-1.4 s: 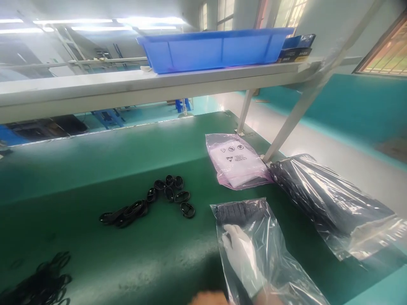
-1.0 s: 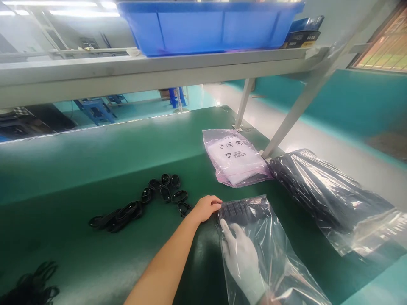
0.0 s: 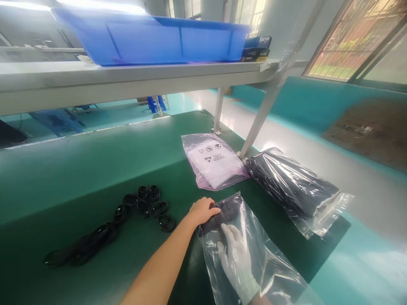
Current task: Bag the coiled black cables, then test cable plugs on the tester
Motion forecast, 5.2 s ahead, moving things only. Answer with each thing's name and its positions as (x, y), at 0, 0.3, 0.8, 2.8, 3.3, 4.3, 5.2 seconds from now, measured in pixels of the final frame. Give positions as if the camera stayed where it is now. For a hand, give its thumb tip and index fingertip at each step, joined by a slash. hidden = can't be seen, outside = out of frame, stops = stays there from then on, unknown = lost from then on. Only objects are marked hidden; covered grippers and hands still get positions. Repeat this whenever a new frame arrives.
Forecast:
clear plastic bag: (247, 254) (246, 254) (247, 253) (247, 270) stops
stack of coiled black cables: hidden hidden hidden (162, 267) outside outside outside
left hand: (218, 208)/(215, 205) (218, 211)/(215, 208) (221, 206)/(221, 198) (157, 291)/(161, 283) outside outside outside/(135, 303)
right hand: (224, 242)/(224, 227) (221, 240)/(223, 223) (222, 241)/(225, 221) outside/(207, 301) outside outside/(151, 292) outside/(144, 289)

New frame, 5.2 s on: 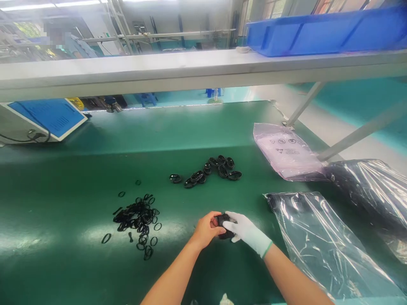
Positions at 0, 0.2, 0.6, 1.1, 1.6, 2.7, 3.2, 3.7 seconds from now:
stack of coiled black cables: (225, 226) (225, 227) (224, 228) (225, 228) (221, 227) (217, 228) stops
left hand: (224, 232)/(223, 216) (216, 223)/(212, 208) (192, 197)/(193, 192) (208, 240)/(210, 213) (218, 248)/(216, 219) (211, 233)/(210, 222) (207, 246)/(207, 217) (190, 201)/(180, 192)
right hand: (225, 224)/(225, 212) (223, 225)/(225, 214) (224, 226)/(224, 219) (223, 226)/(224, 219) (220, 229)/(224, 219) (219, 230)/(224, 219) (216, 232)/(223, 220) (213, 233)/(224, 220)

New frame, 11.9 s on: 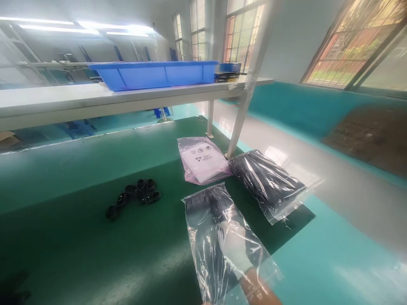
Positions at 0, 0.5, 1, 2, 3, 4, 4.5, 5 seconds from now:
stack of coiled black cables: (218, 208) (214, 217) stops
stack of coiled black cables: hidden hidden (145, 233) (136, 250) (142, 247) (134, 253) (127, 257) (127, 257)

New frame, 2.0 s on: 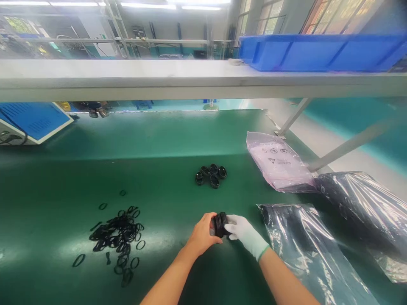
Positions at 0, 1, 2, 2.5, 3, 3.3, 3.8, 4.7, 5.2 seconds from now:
stack of coiled black cables: (220, 225) (220, 223) (215, 226) (214, 228) stops
coiled black cable: hidden (204, 172) (204, 172) (204, 172) (204, 172) (204, 172) (204, 172) (198, 233) (201, 233)
left hand: (221, 244)/(218, 216) (201, 204)/(200, 205) (217, 185)/(217, 183) (206, 226)/(205, 231) (207, 223)/(206, 229) (207, 246)/(206, 215) (199, 211)/(200, 202) (201, 232)/(201, 236) (203, 228)/(203, 234)
right hand: (225, 227)/(221, 218) (220, 226)/(220, 217) (216, 229)/(219, 221) unknown

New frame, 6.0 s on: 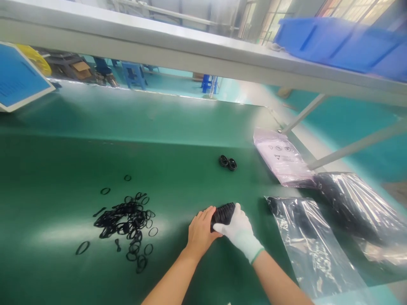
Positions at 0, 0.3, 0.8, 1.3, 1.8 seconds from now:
stack of coiled black cables: (223, 217) (222, 217) (218, 213) (218, 208) outside
left hand: (218, 232)/(216, 208) (216, 234)/(216, 208) (211, 226)/(213, 206) (210, 220)/(211, 204) (302, 277)/(295, 250)
right hand: (219, 223)/(236, 205) (218, 225)/(237, 204) (211, 225)/(236, 203) (214, 217)/(232, 201) outside/(352, 293)

